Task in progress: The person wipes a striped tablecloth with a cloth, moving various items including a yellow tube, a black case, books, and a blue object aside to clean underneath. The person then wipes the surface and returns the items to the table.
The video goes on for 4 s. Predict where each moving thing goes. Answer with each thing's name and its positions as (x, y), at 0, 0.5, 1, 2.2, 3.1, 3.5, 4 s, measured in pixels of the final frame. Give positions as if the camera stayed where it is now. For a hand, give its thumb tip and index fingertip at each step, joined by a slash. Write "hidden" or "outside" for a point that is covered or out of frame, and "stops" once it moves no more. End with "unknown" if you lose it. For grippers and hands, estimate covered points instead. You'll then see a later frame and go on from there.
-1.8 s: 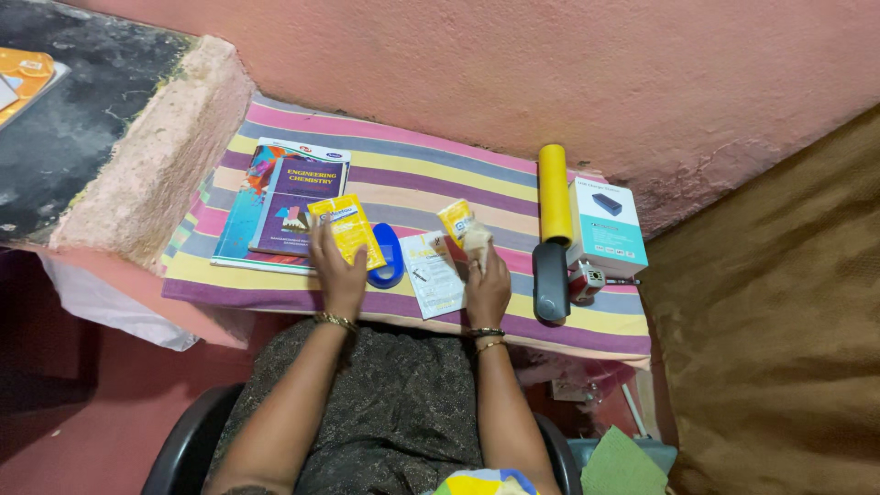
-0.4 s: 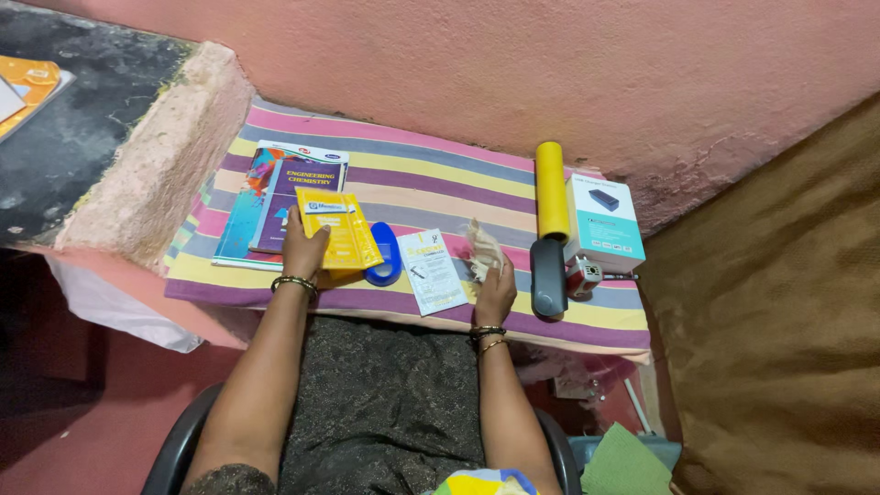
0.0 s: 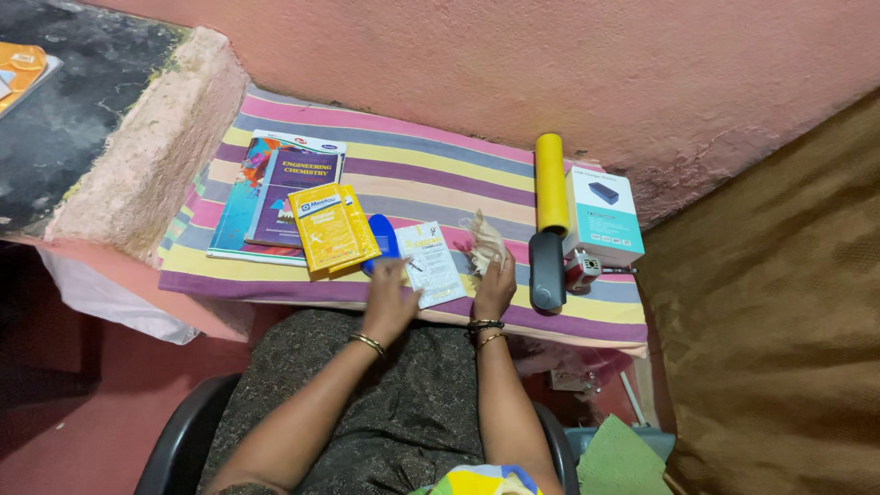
cream wiping cloth: (484, 243) (458, 247) (449, 247) (469, 255) (520, 218) (496, 196) (430, 263)
yellow roll tube: (551, 183) (551, 183) (551, 183) (551, 183) (551, 184) (534, 174) (460, 220)
white printed packet: (429, 264) (434, 267) (430, 255) (329, 222) (325, 231) stops
left hand: (421, 292)/(404, 258) (437, 278)/(404, 255) (432, 279)/(426, 243) (334, 235)/(308, 201) (410, 314)/(417, 302) (412, 314)/(417, 302) (403, 303)/(407, 286)
right hand: (497, 258)/(498, 245) (475, 260)/(478, 249) (472, 267)/(473, 245) (492, 269)/(493, 253) (537, 231)/(553, 217) (516, 204)/(532, 190) (455, 276)/(465, 258)

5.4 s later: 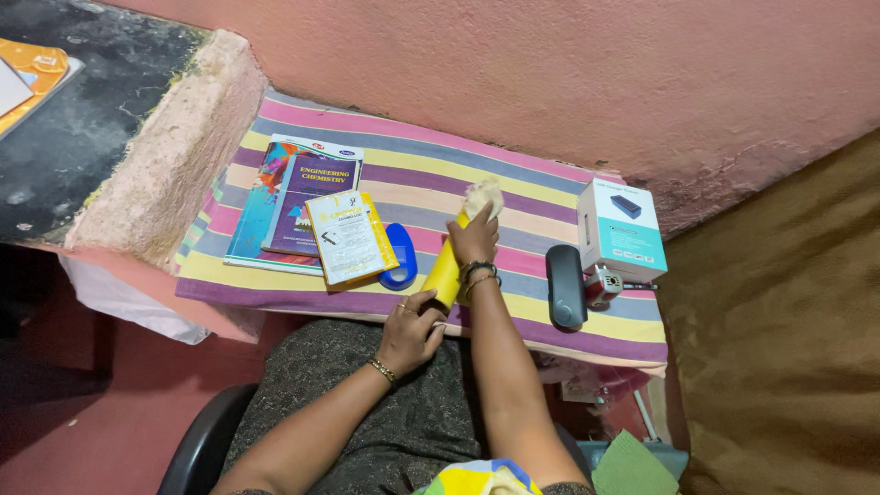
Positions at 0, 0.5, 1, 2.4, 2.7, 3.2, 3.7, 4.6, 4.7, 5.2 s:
cream wiping cloth: (483, 199) (525, 188) (555, 225) (466, 262) (463, 261) (463, 259) (487, 252) (594, 199) (634, 194) (607, 190)
yellow roll tube: (454, 257) (472, 256) (481, 277) (216, 195) (217, 189) (216, 195) (220, 188) stops
white and teal box: (622, 230) (622, 230) (622, 230) (622, 230) (622, 230) (622, 230) (622, 230) (622, 230) (622, 230) (577, 199)
left hand: (441, 327)/(439, 317) (448, 341)/(432, 302) (440, 330)/(415, 288) (227, 243)/(179, 219) (228, 231)/(170, 217) (252, 235)/(201, 214) (419, 345)/(423, 325) (395, 319)/(396, 301) (397, 317)/(398, 300) (402, 321)/(403, 307)
right hand: (447, 223)/(494, 203) (483, 215)/(520, 187) (505, 257)/(522, 242) (480, 279)/(477, 265) (478, 277)/(474, 266) (478, 276)/(473, 266) (502, 270)/(497, 265) (599, 225)/(602, 213) (626, 212)/(642, 201) (583, 198)/(619, 191)

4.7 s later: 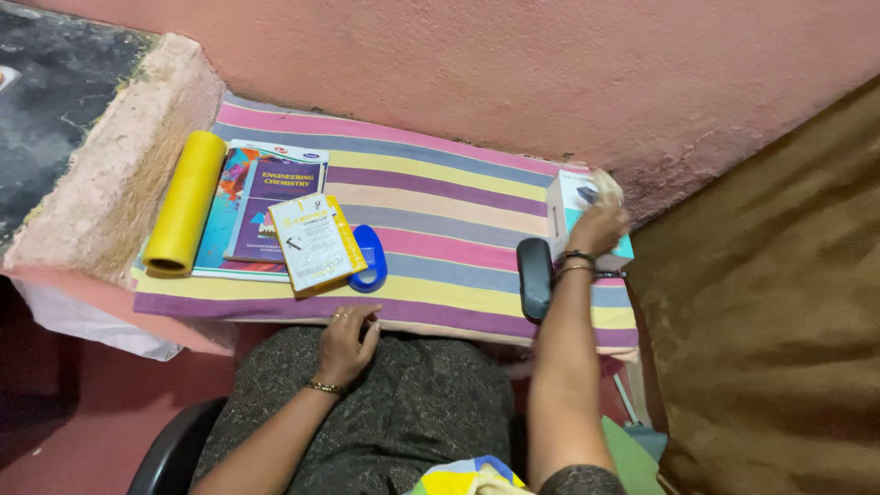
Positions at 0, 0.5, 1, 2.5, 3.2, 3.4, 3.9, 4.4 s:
cream wiping cloth: (605, 188) (581, 186) (478, 174) (421, 265) (484, 283) (468, 303) (438, 297) (523, 263)
white and teal box: (580, 216) (551, 195) (447, 193) (462, 248) (449, 264) (448, 262) (406, 231) (445, 252)
left hand: (376, 324)/(376, 307) (382, 327)/(381, 313) (381, 327)/(381, 314) (422, 290)/(406, 251) (436, 305)/(395, 246) (435, 306)/(395, 246) (408, 277)/(348, 243) (344, 289)/(292, 228)
right hand: (599, 207)/(613, 194) (557, 195)/(593, 186) (458, 192)/(489, 175) (372, 317)/(390, 265) (513, 242)/(484, 226) (489, 262)/(470, 253) (476, 266)/(444, 251) (503, 268)/(486, 252)

